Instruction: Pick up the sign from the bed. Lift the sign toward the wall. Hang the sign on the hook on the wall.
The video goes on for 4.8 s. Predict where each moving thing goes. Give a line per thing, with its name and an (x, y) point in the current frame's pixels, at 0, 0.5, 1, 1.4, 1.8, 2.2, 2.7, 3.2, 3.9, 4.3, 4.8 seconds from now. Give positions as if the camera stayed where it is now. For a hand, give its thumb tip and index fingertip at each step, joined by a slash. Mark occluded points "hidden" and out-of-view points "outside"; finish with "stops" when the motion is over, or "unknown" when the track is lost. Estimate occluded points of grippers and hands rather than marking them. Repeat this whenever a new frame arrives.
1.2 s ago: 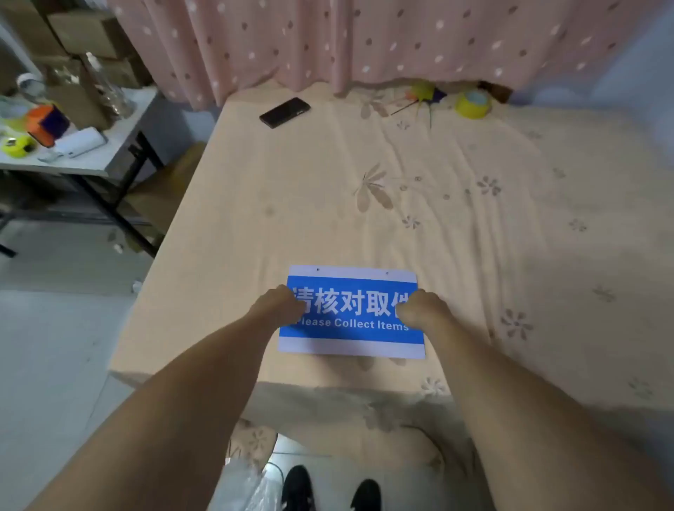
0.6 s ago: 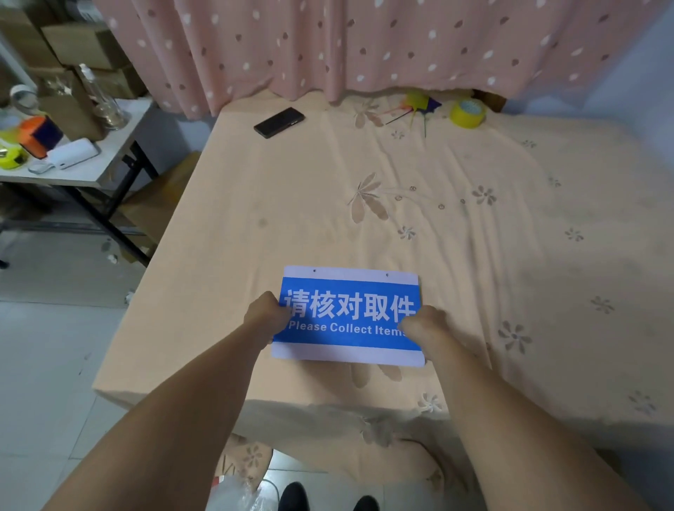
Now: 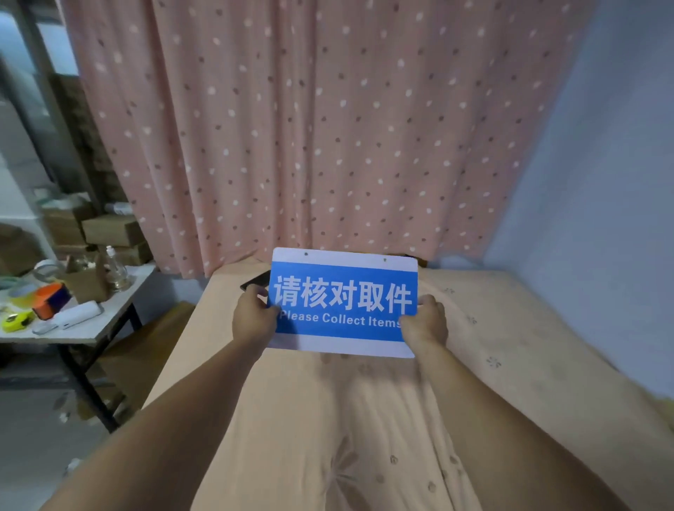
blue and white sign: (342, 302) (392, 189) (580, 191) outside hidden hidden hidden hidden hidden hidden hidden
left hand: (276, 306)/(267, 297) (306, 191)/(296, 178) (459, 186)/(448, 171) outside outside outside outside outside outside outside outside
right hand: (409, 318)/(416, 305) (484, 214)/(499, 199) outside outside unknown

